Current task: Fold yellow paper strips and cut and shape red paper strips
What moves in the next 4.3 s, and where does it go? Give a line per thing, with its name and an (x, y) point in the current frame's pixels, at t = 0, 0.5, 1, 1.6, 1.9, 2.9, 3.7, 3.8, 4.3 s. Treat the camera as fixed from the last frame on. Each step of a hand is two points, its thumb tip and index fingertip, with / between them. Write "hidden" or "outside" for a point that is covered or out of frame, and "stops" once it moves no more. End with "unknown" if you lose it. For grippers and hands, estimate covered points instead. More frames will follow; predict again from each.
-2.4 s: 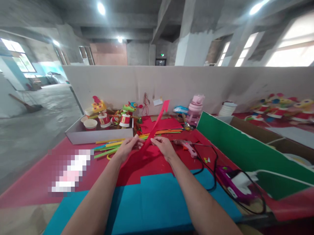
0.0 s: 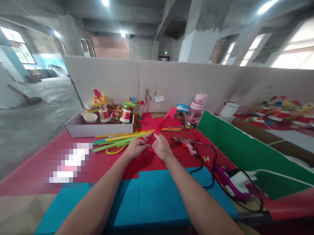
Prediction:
long red paper strip: (157, 131) (151, 133) (153, 132) (155, 133) (155, 134) (154, 137) stops
right hand: (153, 133)/(152, 133) (151, 133)/(148, 136) (149, 136)/(152, 142) (152, 134)/(154, 139) (153, 133)/(157, 138) (156, 131)/(159, 136) (160, 127)/(153, 130) (160, 128)/(153, 129) (161, 128)/(157, 128)

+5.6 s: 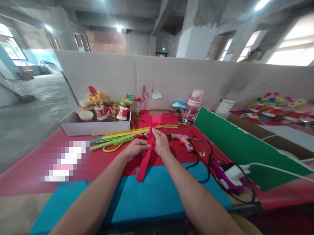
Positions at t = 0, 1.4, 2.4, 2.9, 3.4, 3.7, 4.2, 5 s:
long red paper strip: (149, 146) (152, 154) (150, 149) (153, 133) (143, 124) (130, 129) (135, 134) (135, 132)
left hand: (153, 146)/(145, 151) (155, 154)/(148, 158) (153, 150)/(146, 153) (140, 140)/(138, 140) (123, 124)/(126, 123) (132, 125)/(133, 131) (137, 131)/(133, 140) (141, 134)/(138, 138)
right hand: (152, 128)/(149, 131) (154, 127)/(152, 129) (153, 128)/(150, 128) (165, 123)/(167, 129) (158, 126)/(159, 128) (154, 127)/(150, 132) (146, 131)/(141, 140) (139, 138)/(138, 144)

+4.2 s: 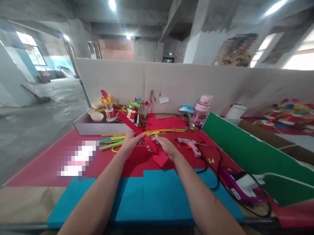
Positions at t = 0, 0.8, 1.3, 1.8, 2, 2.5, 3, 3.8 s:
long red paper strip: (143, 136) (143, 134) (136, 128) (137, 129) (141, 131) (161, 128) (164, 127) (179, 134)
left hand: (146, 133)/(141, 142) (149, 136)/(146, 140) (144, 131)/(141, 137) (145, 132)/(142, 138) (148, 134)/(144, 140) (147, 133)/(149, 140) (152, 144)/(147, 148) (114, 144)/(117, 146)
right hand: (154, 134)/(148, 142) (148, 140)/(145, 146) (157, 132)/(151, 138) (150, 140)/(149, 143) (149, 140)/(148, 143) (155, 136)/(155, 136) (152, 138)/(154, 143) (160, 133)/(159, 136)

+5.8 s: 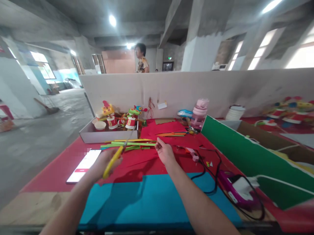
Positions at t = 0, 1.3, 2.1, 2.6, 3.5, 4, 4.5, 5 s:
long red paper strip: (177, 142) (179, 145) (174, 128) (172, 128) (146, 129) (174, 120) (172, 117) (142, 127)
yellow-handled scissors: (118, 154) (150, 154) (122, 153) (110, 161) (116, 152) stops
left hand: (123, 159)/(120, 156) (149, 162)/(145, 158) (118, 158)/(115, 156) (108, 163)/(105, 164) (118, 146)/(119, 144) (134, 147)/(138, 148) (145, 146)/(145, 144) (151, 147)/(151, 146)
right hand: (158, 137)/(161, 140) (156, 137)/(158, 138) (157, 138)/(159, 141) (157, 138)/(160, 143) (156, 140)/(157, 139) (171, 134)/(174, 135) (169, 133)/(172, 134) (156, 141)/(156, 140)

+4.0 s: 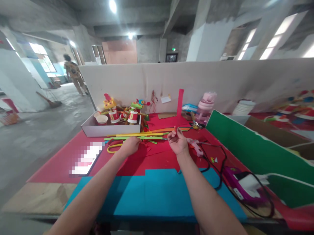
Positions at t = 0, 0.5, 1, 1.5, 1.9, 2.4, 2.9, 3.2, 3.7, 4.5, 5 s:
long red paper strip: (179, 114) (176, 111) (145, 121) (171, 111) (163, 113) (156, 116) (146, 124) (138, 136) (141, 138) (141, 138) (145, 136)
bunch of green sticks: (138, 138) (137, 136) (133, 137) (138, 134) (131, 135) stops
left hand: (136, 142)/(140, 142) (147, 141)/(148, 139) (153, 142)/(153, 141) (143, 141)/(143, 138) (144, 144)/(144, 144) (149, 146)/(149, 148) (145, 137)/(145, 137) (139, 131)/(141, 131) (139, 133)/(141, 133) (134, 132)/(131, 133) (129, 130)/(128, 132)
right hand: (175, 128)/(178, 129) (173, 128)/(176, 129) (159, 135)/(159, 135) (170, 129)/(172, 131) (167, 130)/(170, 132) (164, 131)/(167, 133) (159, 135)/(160, 136) (153, 138)/(155, 139) (156, 138)/(152, 142) (152, 142)/(152, 140) (159, 136)/(160, 137)

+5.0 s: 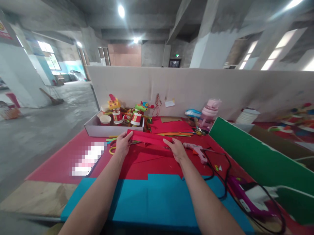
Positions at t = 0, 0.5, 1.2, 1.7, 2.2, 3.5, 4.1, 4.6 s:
long red paper strip: (149, 138) (151, 132) (160, 139) (191, 126) (208, 143) (212, 145) stops
left hand: (134, 131)/(132, 133) (134, 132)/(130, 134) (147, 140)/(147, 143) (138, 134)/(141, 136) (142, 159)/(142, 158) (141, 157)/(139, 159) stops
right hand: (163, 140)/(164, 141) (172, 133)/(170, 136) (166, 134)/(167, 140) (202, 132)/(204, 132) (221, 143)/(218, 138) (157, 157)/(158, 157) (156, 158)/(159, 159) (157, 159)/(161, 161)

